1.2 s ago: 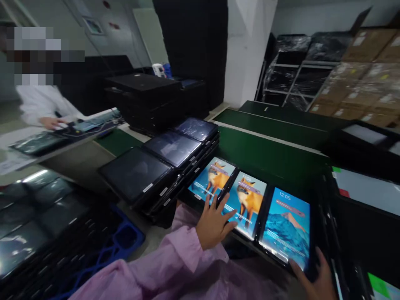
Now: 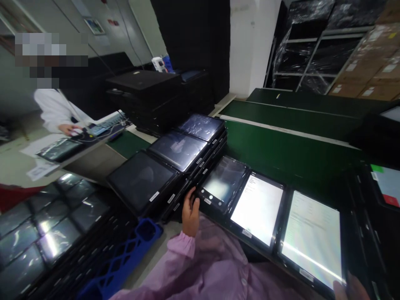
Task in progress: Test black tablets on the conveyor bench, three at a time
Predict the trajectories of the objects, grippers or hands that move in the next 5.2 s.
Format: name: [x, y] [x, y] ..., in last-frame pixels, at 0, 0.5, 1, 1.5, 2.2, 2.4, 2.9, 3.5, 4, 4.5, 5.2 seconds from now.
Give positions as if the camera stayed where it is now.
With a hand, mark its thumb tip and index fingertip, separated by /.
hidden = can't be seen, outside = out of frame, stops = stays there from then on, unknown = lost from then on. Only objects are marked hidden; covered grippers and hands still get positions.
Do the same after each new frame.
left hand: [198, 196]/[195, 187] [202, 196]/[196, 187] [202, 202]/[196, 187] [205, 192]/[200, 185] [203, 190]/[200, 185] [205, 200]/[198, 187] [228, 212]/[233, 202] [221, 202]/[223, 190] [207, 195]/[206, 184] [203, 198]/[201, 187] [202, 199]/[200, 187]

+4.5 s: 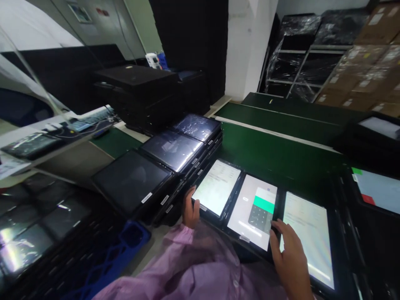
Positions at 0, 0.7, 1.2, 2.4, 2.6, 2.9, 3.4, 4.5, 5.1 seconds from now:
left hand: [197, 200]/[195, 189] [196, 201]/[194, 189] [196, 202]/[194, 189] [197, 202]/[194, 189] [197, 202]/[194, 189] [197, 202]/[194, 189] [197, 202]/[194, 189] [246, 238]/[252, 230] [234, 225]/[240, 218]
right hand: [270, 235]/[272, 223] [256, 227]/[257, 215] [250, 228]/[245, 216] [270, 248]/[268, 233] [270, 250]/[269, 236] [265, 252]/[264, 237] [260, 259]/[256, 247] [255, 265]/[250, 261] [335, 277]/[342, 266]

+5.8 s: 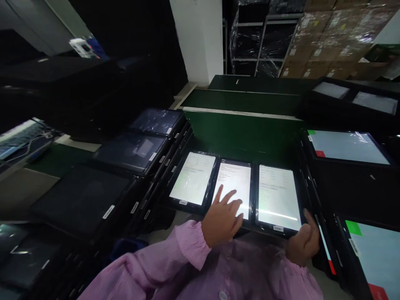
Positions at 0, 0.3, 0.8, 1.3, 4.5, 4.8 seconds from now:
left hand: [240, 213]/[246, 204] [217, 201]/[221, 191] [215, 201]/[219, 190] [207, 220]/[213, 211] [174, 191]/[169, 184] [207, 210]/[204, 195]
right hand: [307, 225]/[307, 213] [307, 226]/[306, 213] [307, 225]/[306, 213] [305, 223]/[306, 212] [298, 215]/[301, 207] [279, 218]/[283, 201]

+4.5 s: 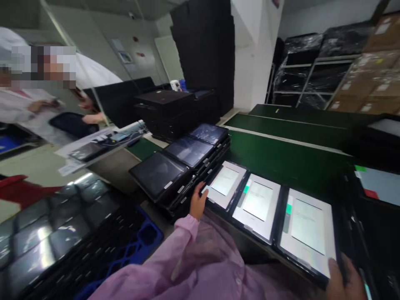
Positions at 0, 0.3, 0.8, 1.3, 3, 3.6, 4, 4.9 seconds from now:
left hand: [207, 189]/[203, 183] [231, 213]/[232, 199] [255, 229]/[264, 219] [257, 221]/[266, 210] [224, 195]/[227, 184] [301, 226]/[316, 222] [314, 230]/[331, 227] [281, 223]/[297, 220]
right hand: [332, 256]/[340, 254] [306, 247]/[315, 233] [321, 245]/[324, 237] [307, 241]/[312, 231] [341, 272]/[350, 259] [334, 245]/[339, 236] [332, 236]/[332, 226] [304, 237]/[300, 224]

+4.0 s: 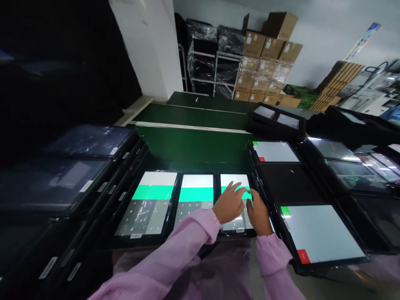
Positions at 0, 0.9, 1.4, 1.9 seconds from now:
left hand: [240, 201]/[248, 192] [218, 211]/[229, 200] [205, 214]/[216, 198] [190, 208]/[199, 194]
right hand: [249, 198]/[249, 189] [235, 211]/[231, 203] [245, 199]/[244, 191] [252, 207]/[255, 197]

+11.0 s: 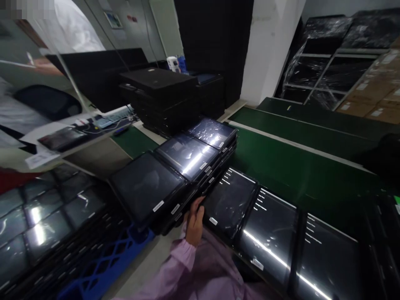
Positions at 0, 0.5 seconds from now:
left hand: [201, 207]/[202, 198] [222, 191]/[224, 178]

